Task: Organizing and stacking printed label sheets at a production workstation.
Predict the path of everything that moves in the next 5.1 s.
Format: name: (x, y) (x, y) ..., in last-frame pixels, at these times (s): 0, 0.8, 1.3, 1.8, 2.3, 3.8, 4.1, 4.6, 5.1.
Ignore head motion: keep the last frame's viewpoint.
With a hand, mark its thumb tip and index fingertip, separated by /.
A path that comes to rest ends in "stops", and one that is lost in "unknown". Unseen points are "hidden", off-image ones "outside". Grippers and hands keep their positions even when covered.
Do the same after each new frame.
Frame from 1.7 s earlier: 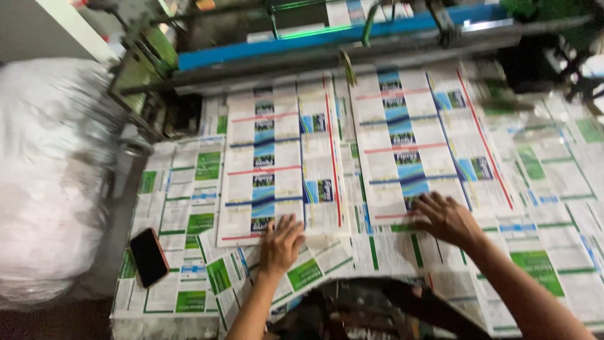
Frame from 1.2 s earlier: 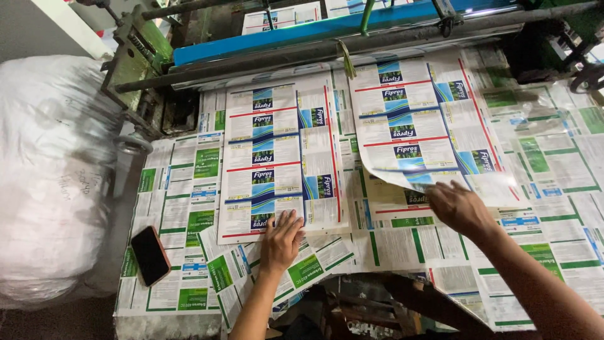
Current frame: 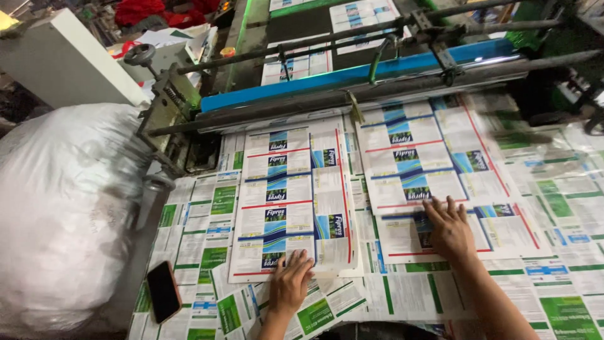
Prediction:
printed Fipros label sheet: (423, 149) (375, 58) stops
printed Fipros label sheet: (294, 198) (293, 191) (293, 174) (299, 159) (298, 78) stops
printed Fipros label sheet: (462, 231) (462, 231) (462, 231) (462, 231) (462, 231) (434, 183) (428, 182) (438, 181) (434, 168)
left hand: (313, 269)/(310, 260) (302, 263)/(306, 259) (299, 235)/(306, 230) (311, 240)/(311, 233) (317, 278)/(308, 253) (315, 273)/(308, 253) stops
right hand: (437, 225)/(426, 199) (431, 219)/(426, 201) (429, 217)/(426, 201) (430, 218)/(427, 202) (429, 273)/(419, 235) (434, 253)/(415, 236) (438, 244)/(429, 233) (459, 259)/(441, 250) (442, 244)/(428, 229)

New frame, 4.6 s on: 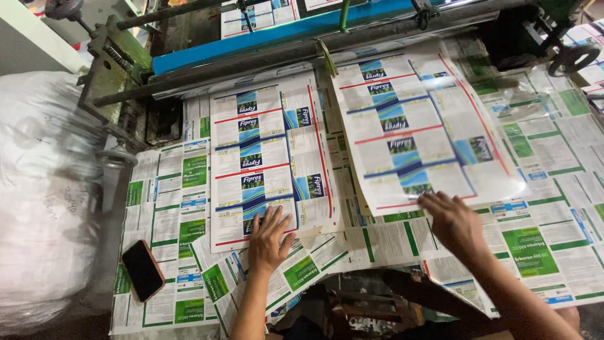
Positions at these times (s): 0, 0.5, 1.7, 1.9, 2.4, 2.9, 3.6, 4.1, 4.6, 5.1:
printed Fipros label sheet: (420, 130) (415, 116) outside stops
printed Fipros label sheet: (269, 161) (269, 161) (267, 154) (263, 145) (266, 136) (265, 5) stops
printed Fipros label sheet: hidden hidden (424, 141) (424, 141) (424, 141) (424, 141) (426, 130) (426, 127) (414, 126) (412, 112)
left hand: (295, 232)/(290, 215) (296, 233)/(289, 215) (279, 223)/(285, 217) (274, 218)/(281, 209) (271, 191)/(277, 181) (296, 236)/(291, 212) (289, 223)/(288, 214) (294, 228)/(291, 228) stops
right hand: (436, 206)/(419, 199) (420, 194)/(407, 180) (417, 167)/(418, 156) (417, 166)/(416, 156) (420, 174)/(418, 164) (405, 176)/(414, 157) (413, 205)/(413, 181) (436, 200)/(424, 190) (433, 204)/(418, 192) (419, 184)/(410, 171)

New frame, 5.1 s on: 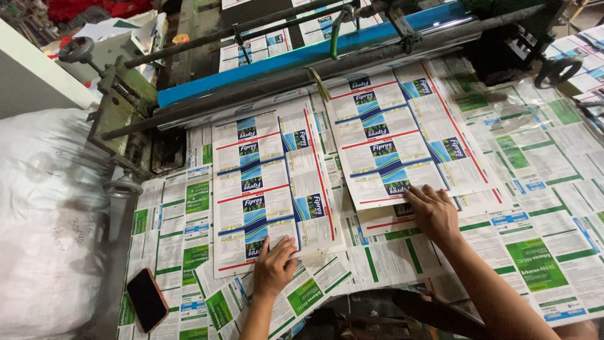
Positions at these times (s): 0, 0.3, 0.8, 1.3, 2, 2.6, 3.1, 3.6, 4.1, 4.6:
printed Fipros label sheet: (401, 134) (398, 124) (340, 19) stops
printed Fipros label sheet: (271, 187) (271, 187) (277, 182) (261, 179) (265, 160) (255, 35) stops
printed Fipros label sheet: (444, 210) (444, 210) (444, 210) (444, 210) (444, 210) (444, 210) (444, 210) (444, 210) (409, 155) (408, 145)
left hand: (294, 256)/(294, 248) (291, 254)/(291, 247) (275, 237)/(279, 231) (281, 244)/(290, 233) (279, 221)/(285, 205) (298, 256)/(289, 228) (292, 247)/(289, 232) stops
right hand: (416, 202)/(406, 190) (412, 194)/(400, 175) (411, 189)/(409, 174) (405, 191)/(404, 185) (405, 194)/(405, 188) (404, 230)/(399, 194) (404, 228)/(398, 194) (408, 216)/(403, 201) (402, 228)/(389, 205) (418, 208)/(406, 202)

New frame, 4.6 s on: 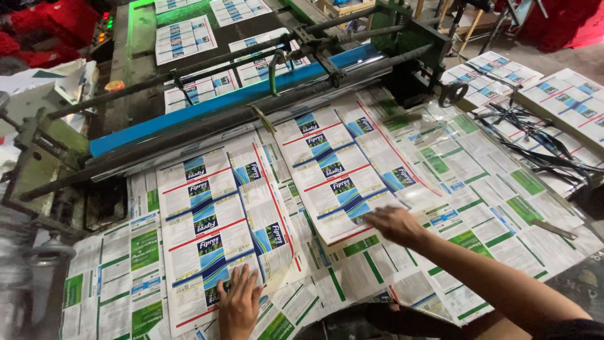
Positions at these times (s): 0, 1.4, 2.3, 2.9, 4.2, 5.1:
printed Fipros label sheet: (349, 165) (344, 154) (255, 59) stops
printed Fipros label sheet: (225, 231) (225, 231) (209, 228) (218, 209) (193, 83) (193, 83)
printed Fipros label sheet: hidden (344, 210) (344, 210) (344, 210) (344, 210) (331, 171)
left hand: (259, 284)/(254, 271) (260, 296)/(260, 284) (237, 280)/(240, 272) (234, 266)/(240, 255) (253, 297)/(252, 283) (263, 292)/(259, 292)
right hand: (371, 221)/(361, 217) (368, 214)/(354, 203) (357, 203)/(355, 198) (361, 209)/(358, 200) (364, 243)/(360, 218) (388, 212)/(373, 208)

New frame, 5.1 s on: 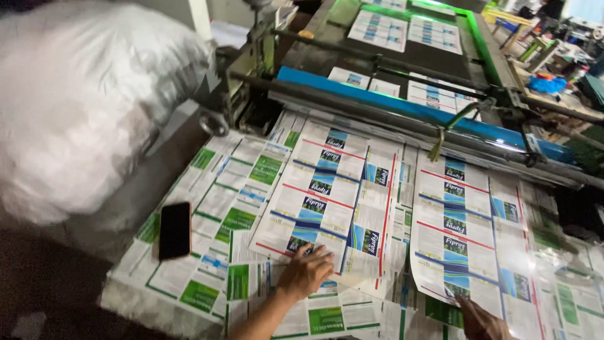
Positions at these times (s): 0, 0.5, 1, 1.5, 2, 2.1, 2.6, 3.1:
printed Fipros label sheet: (477, 236) (474, 234) (501, 237) (504, 244) (497, 238) (499, 237) (494, 213) (485, 196)
printed Fipros label sheet: (332, 196) (332, 196) (332, 196) (332, 196) (332, 196) (332, 196) (327, 202) (352, 188)
left hand: (333, 273)/(328, 269) (332, 270)/(327, 266) (340, 281)/(332, 268) (341, 281)/(333, 268) (338, 275)/(335, 262) (336, 276)/(332, 263) (316, 265)/(314, 263) (335, 250)/(343, 246)
right hand: (474, 311)/(462, 295) (461, 302)/(459, 293) (477, 323)/(466, 308) (460, 319)/(456, 297) (459, 305)/(457, 283) (454, 298)/(456, 279) (457, 288)/(469, 269) (462, 286)/(471, 270)

